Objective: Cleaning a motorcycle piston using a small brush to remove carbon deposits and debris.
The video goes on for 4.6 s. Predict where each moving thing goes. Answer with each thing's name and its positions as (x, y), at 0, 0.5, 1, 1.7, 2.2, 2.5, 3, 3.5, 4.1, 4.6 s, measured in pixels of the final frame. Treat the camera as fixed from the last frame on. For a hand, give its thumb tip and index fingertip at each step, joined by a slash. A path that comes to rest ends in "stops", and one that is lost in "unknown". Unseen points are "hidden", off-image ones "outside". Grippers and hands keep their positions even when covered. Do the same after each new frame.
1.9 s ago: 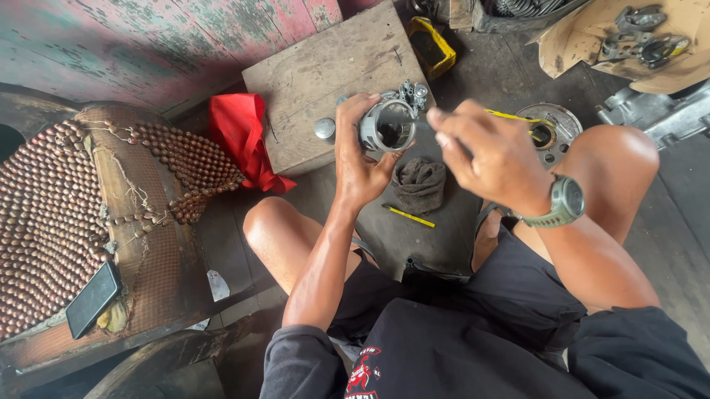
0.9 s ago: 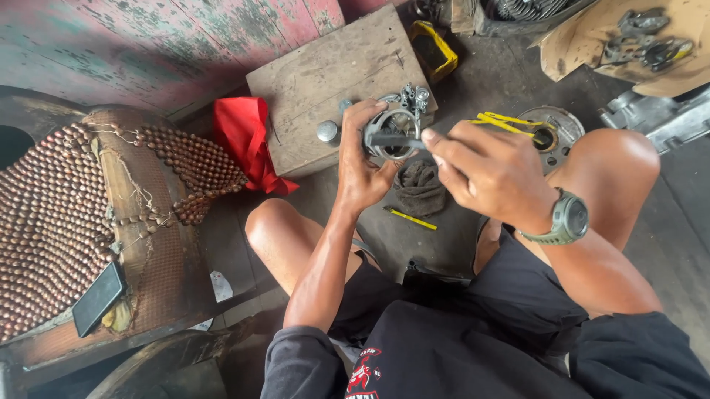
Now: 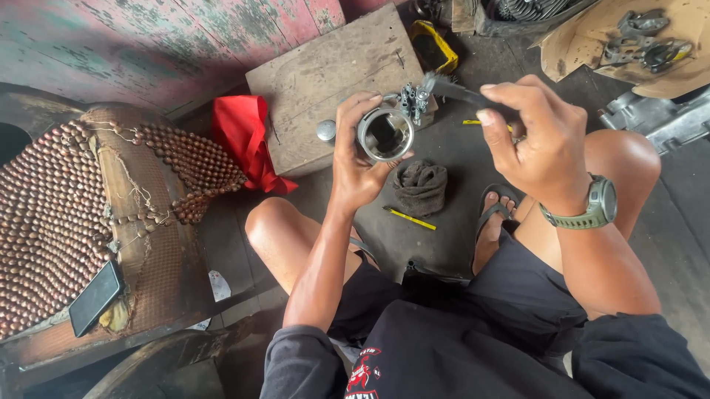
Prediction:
silver motorcycle piston: (385, 133) (383, 131) (392, 131) (392, 135) (380, 133) (378, 134) (380, 131) (381, 135) (391, 138) (398, 142)
small black wire brush: (464, 95) (460, 103) (449, 113) (458, 107) (463, 92) (451, 104) (430, 130) (442, 119) (451, 117) (443, 131)
left hand: (411, 153)/(379, 103) (392, 143)/(374, 101) (399, 144)/(384, 102) (402, 142)/(381, 104) (410, 143)/(362, 110) (410, 142)/(362, 112) (401, 142)/(363, 111) (414, 146)/(364, 100) (418, 152)/(383, 106) (421, 152)/(394, 110)
right hand: (487, 110)/(492, 94) (487, 107)/(494, 113) (474, 106)/(483, 119) (486, 108)/(486, 102) (495, 103)/(495, 90) (480, 119)/(479, 105) (458, 136)/(453, 132) (470, 119)/(475, 114) (480, 115)/(483, 110) (468, 128)/(470, 124)

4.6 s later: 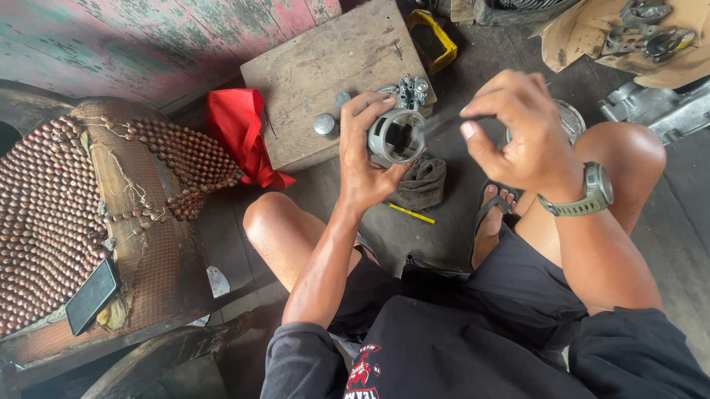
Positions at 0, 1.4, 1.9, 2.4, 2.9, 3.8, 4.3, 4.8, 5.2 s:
silver motorcycle piston: (396, 136) (393, 131) (394, 130) (394, 128) (410, 125) (411, 119) (399, 134) (390, 144) (393, 146)
small black wire brush: (442, 125) (444, 116) (438, 132) (442, 130) (452, 121) (454, 120) (446, 144) (435, 154) (438, 160)
left hand: (420, 146)/(391, 104) (421, 144)/(386, 100) (414, 145)/(390, 97) (425, 145)/(382, 100) (438, 148)/(402, 92) (375, 129)/(385, 98) (372, 137)/(376, 113) (359, 145)/(371, 125) (362, 147)/(373, 124)
right hand: (468, 122)/(469, 117) (472, 114)/(473, 110) (465, 129)/(466, 123) (466, 134)/(470, 135) (485, 124)/(488, 126) (480, 128)/(475, 128) (461, 145)/(461, 144) (448, 162)/(455, 158) (450, 167)/(456, 161)

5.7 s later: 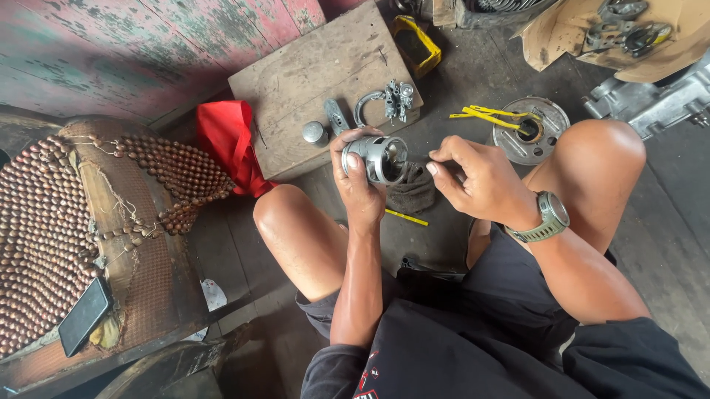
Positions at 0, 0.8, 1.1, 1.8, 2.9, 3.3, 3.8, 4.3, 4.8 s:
small black wire brush: (419, 160) (411, 171) (410, 169) (413, 166) (413, 163) (409, 174) (409, 165) (409, 174) (412, 174)
right hand: (435, 163)/(438, 160) (426, 186)/(427, 178) (424, 180)/(427, 172) (428, 172)/(432, 166) (429, 169)/(432, 162) (421, 187)/(422, 180) (429, 175)/(431, 169) (424, 183)/(425, 177) (424, 182)/(424, 179)

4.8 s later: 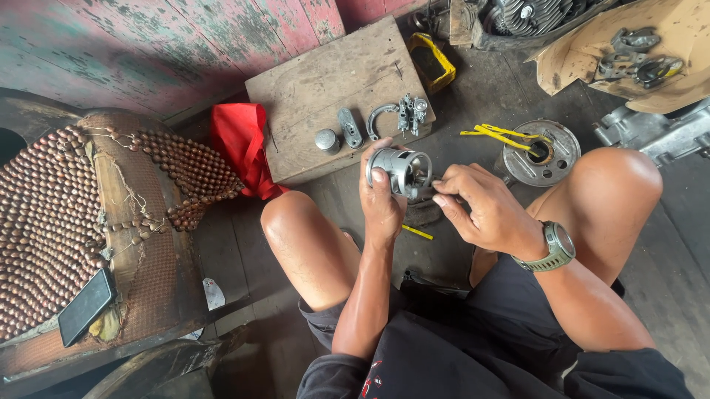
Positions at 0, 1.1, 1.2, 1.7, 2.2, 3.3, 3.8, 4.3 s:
silver motorcycle piston: (399, 171) (411, 173) (417, 174) (413, 175) (412, 175) (387, 172) (385, 175) (374, 175)
small black wire brush: (427, 187) (436, 176) (443, 167) (437, 172) (422, 182) (425, 176) (437, 163) (443, 164)
left hand: (373, 172)/(386, 142) (383, 170)/(402, 147) (387, 169)/(406, 145) (385, 170)/(404, 147) (381, 170)/(401, 145) (351, 168)/(373, 142) (350, 176)/(370, 144) (339, 168)/(375, 146)
right hand: (439, 196)/(439, 194) (439, 187)/(445, 182) (454, 169)/(457, 167) (445, 176)/(449, 175) (434, 189)/(438, 190) (438, 178)/(439, 178) (452, 167)/(454, 167) (457, 164)/(453, 160)

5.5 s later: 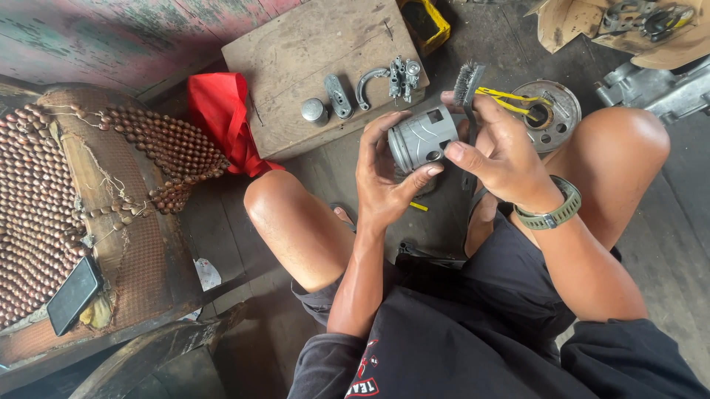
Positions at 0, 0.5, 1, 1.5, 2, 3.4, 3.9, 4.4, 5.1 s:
silver motorcycle piston: (423, 139) (431, 136) (429, 138) (435, 139) (440, 143) (440, 132) (449, 145) (449, 147) (450, 151)
small black wire brush: (469, 98) (480, 96) (475, 102) (483, 98) (478, 94) (485, 87) (488, 122) (484, 125) (484, 128)
left hand: (439, 168)/(394, 116) (424, 169)/(399, 113) (411, 163)/(403, 113) (430, 176)/(407, 118) (437, 177)/(409, 125) (420, 159)/(405, 123) (440, 184)/(415, 116) (440, 179)/(423, 125) (442, 182)/(421, 130)
right hand: (447, 143)/(445, 95) (453, 146)/(452, 100) (452, 150)/(450, 100) (460, 149)/(455, 94) (461, 164)/(449, 99) (454, 152)/(463, 89) (446, 172)/(457, 111) (446, 177)/(459, 120) (447, 182)/(457, 123)

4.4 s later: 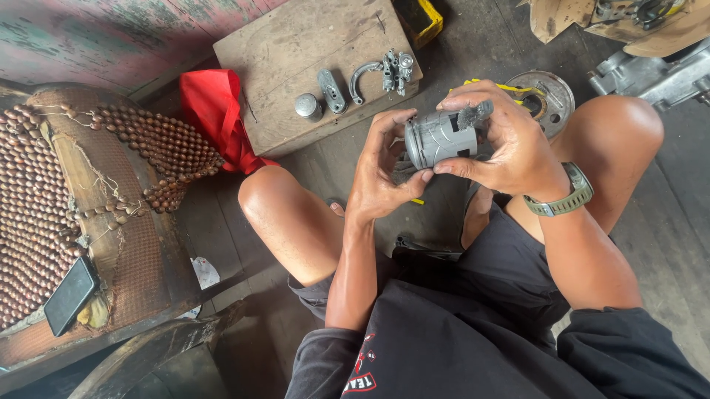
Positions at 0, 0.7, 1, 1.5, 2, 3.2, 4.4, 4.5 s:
silver motorcycle piston: (440, 137) (441, 141) (440, 143) (436, 142) (408, 126) (418, 127) (425, 135) (424, 136)
small black wire brush: (475, 114) (475, 117) (472, 119) (468, 113) (445, 74) (400, 80) (418, 91) (417, 92)
left hand: (432, 170)/(414, 116) (434, 173)/(413, 120) (433, 175)/(413, 125) (432, 175)/(408, 125) (403, 163)/(378, 110) (413, 156)/(407, 115) (413, 176)/(393, 110) (412, 177)/(393, 112)
right hand: (438, 167)/(449, 109) (439, 172)/(448, 112) (438, 174)/(445, 114) (438, 174)/(438, 110) (423, 155)/(412, 76) (407, 146)/(393, 100) (411, 161)/(405, 94) (413, 164)/(404, 97)

